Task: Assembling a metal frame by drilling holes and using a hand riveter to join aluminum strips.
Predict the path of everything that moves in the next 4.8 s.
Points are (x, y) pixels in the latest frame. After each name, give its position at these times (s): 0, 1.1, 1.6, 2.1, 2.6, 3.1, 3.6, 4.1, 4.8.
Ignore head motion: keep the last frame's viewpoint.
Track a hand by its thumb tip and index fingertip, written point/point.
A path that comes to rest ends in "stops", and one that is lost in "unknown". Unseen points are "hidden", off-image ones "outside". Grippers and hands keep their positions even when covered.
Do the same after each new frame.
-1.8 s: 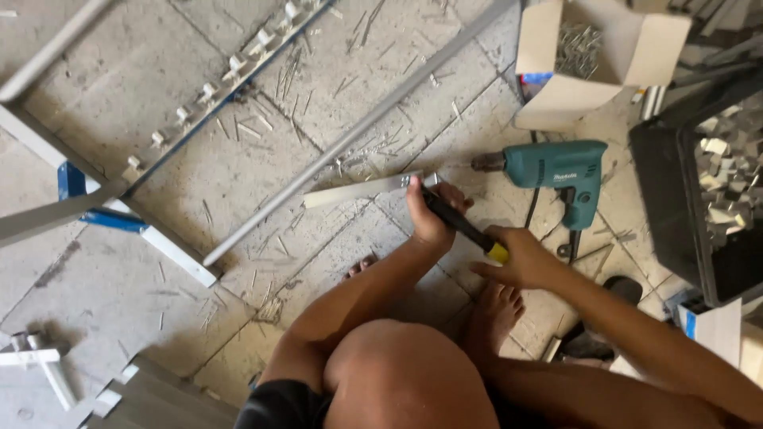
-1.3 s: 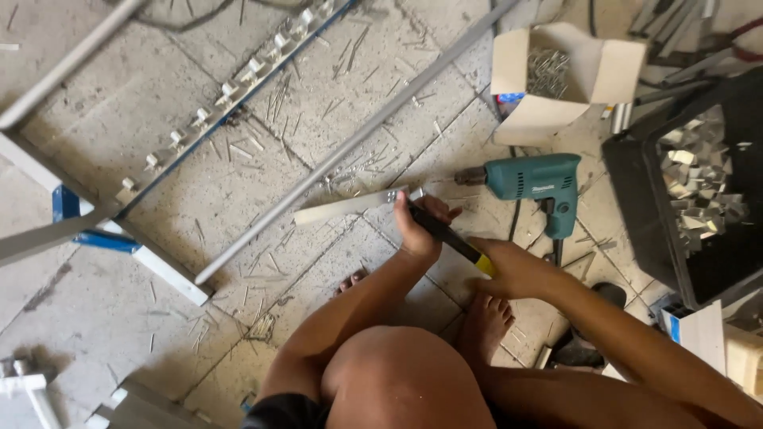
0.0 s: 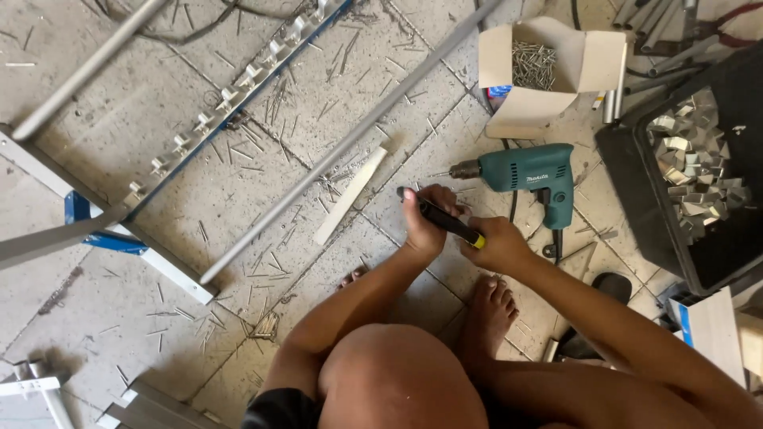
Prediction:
black hand riveter with yellow grips: (444, 219) (412, 263) (424, 253) (429, 253) (438, 247) (449, 250) (450, 259) (444, 200) (446, 207)
short aluminum strip with holes: (351, 195) (355, 187) (361, 182) stops
small silver blind rivet: hidden hidden hidden hidden hidden hidden (438, 211) (386, 172) hidden
left hand: (399, 188)/(441, 212) (433, 292)/(411, 262) (442, 280)/(425, 256) (433, 281)/(412, 273) (439, 278)/(430, 261) (443, 279)/(426, 262) (435, 286)/(424, 270) (474, 193)/(450, 191) (431, 169)/(447, 189)
right hand: (462, 245)/(474, 241) (388, 148)/(376, 145) (407, 152)/(396, 158) (510, 35)/(502, 28) (536, 72)/(519, 67) (457, 169)/(448, 173) (445, 216)/(429, 201) (483, 265)/(471, 226) (465, 261)/(474, 227)

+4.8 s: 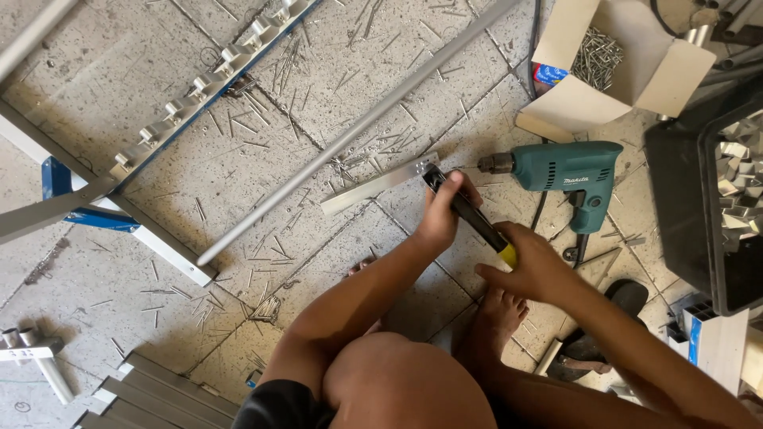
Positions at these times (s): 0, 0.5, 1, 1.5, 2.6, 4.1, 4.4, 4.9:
black hand riveter with yellow grips: (469, 213) (485, 217) (487, 223) (480, 220) (478, 213) (462, 248) (473, 264) (475, 271)
left hand: (458, 173)/(473, 195) (441, 161)/(461, 192) (443, 162)/(462, 195) (446, 165)/(463, 197) (446, 165)/(464, 195) (454, 279)/(438, 254) (454, 292)/(442, 265) (452, 298)/(448, 268)
right hand: (482, 272)/(496, 234) (513, 249)/(527, 245) (522, 242)/(542, 252) (499, 263)/(527, 264) (483, 258)/(497, 254) (598, 53)/(595, 40) (507, 182)/(497, 177) (492, 239)/(479, 233)

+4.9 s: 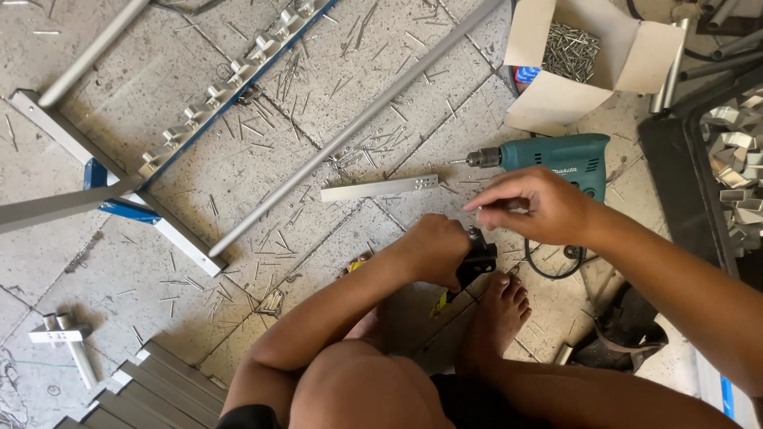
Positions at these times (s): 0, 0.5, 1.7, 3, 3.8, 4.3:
black hand riveter with yellow grips: (475, 259) (478, 260) (477, 224) (473, 223) (472, 229) (467, 224)
left hand: (453, 286)/(447, 256) (452, 289)/(450, 256) (492, 205)/(481, 223) (456, 180)/(474, 205) (431, 176)/(460, 209) (428, 179)/(458, 212)
right hand: (480, 216)/(468, 212) (472, 204)/(468, 214) (463, 293)/(485, 283) (505, 277)/(510, 235) (506, 275)/(516, 248) (485, 259)/(499, 252)

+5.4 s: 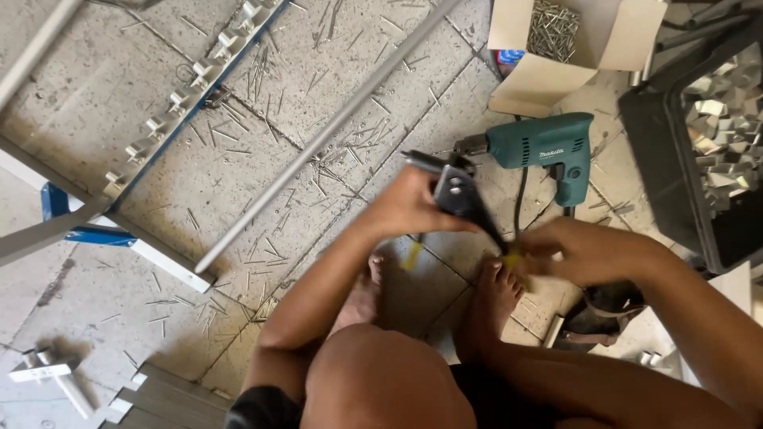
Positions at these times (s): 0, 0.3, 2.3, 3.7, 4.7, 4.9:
black hand riveter with yellow grips: (461, 200) (376, 228) (424, 253) (445, 219) (459, 232) (463, 231)
short aluminum strip with holes: (394, 213) (402, 217) (351, 196) stops
left hand: (471, 229)/(476, 185) (389, 251)/(378, 217) (415, 275)/(405, 254) (476, 213)/(451, 218) (457, 204)/(465, 219) (445, 196)/(465, 210)
right hand: (522, 269)/(528, 282) (420, 218)/(412, 202) (537, 37)/(520, 25) (457, 300)/(451, 260) (482, 282)/(493, 257) (485, 275)/(502, 254)

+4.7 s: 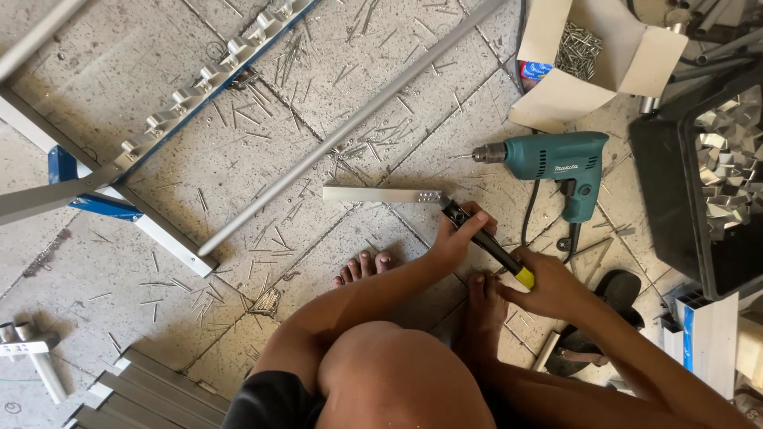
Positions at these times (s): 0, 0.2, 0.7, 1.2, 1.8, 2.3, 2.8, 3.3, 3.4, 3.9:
black hand riveter with yellow grips: (483, 238) (487, 237) (488, 239) (480, 241) (480, 239) (476, 236) (477, 218) (476, 220) (473, 216) (486, 198)
left hand: (486, 210)/(492, 226) (475, 201)/(492, 217) (443, 185)/(474, 217) (439, 191)/(472, 223) (431, 187)/(467, 221) (426, 180)/(464, 213) (428, 178)/(471, 210) (422, 177)/(466, 205) (423, 176)/(469, 204) (496, 225)/(497, 184)
right hand: (502, 290)/(514, 266) (506, 283)/(524, 264) (527, 292)/(523, 244) (511, 292)/(509, 254) (497, 287)/(507, 256) (514, 287)/(517, 249) (495, 246)/(505, 244) (492, 259)/(503, 245) (491, 245)/(504, 241) (536, 291)/(564, 291)

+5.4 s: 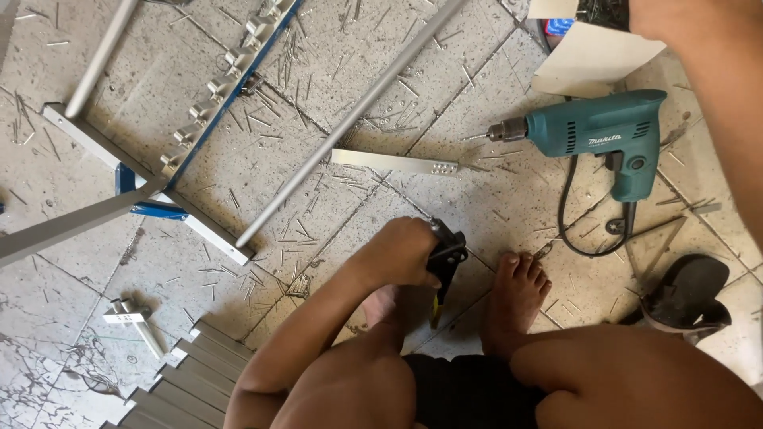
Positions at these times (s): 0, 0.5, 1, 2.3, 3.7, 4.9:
black hand riveter with yellow grips: (444, 260) (451, 248) (458, 253) (490, 225) (502, 223) (503, 224)
left hand: (437, 283)/(426, 254) (438, 273)/(430, 245) (439, 273)/(435, 249) (498, 199)/(493, 213) (456, 168)/(486, 202) (455, 168)/(488, 201)

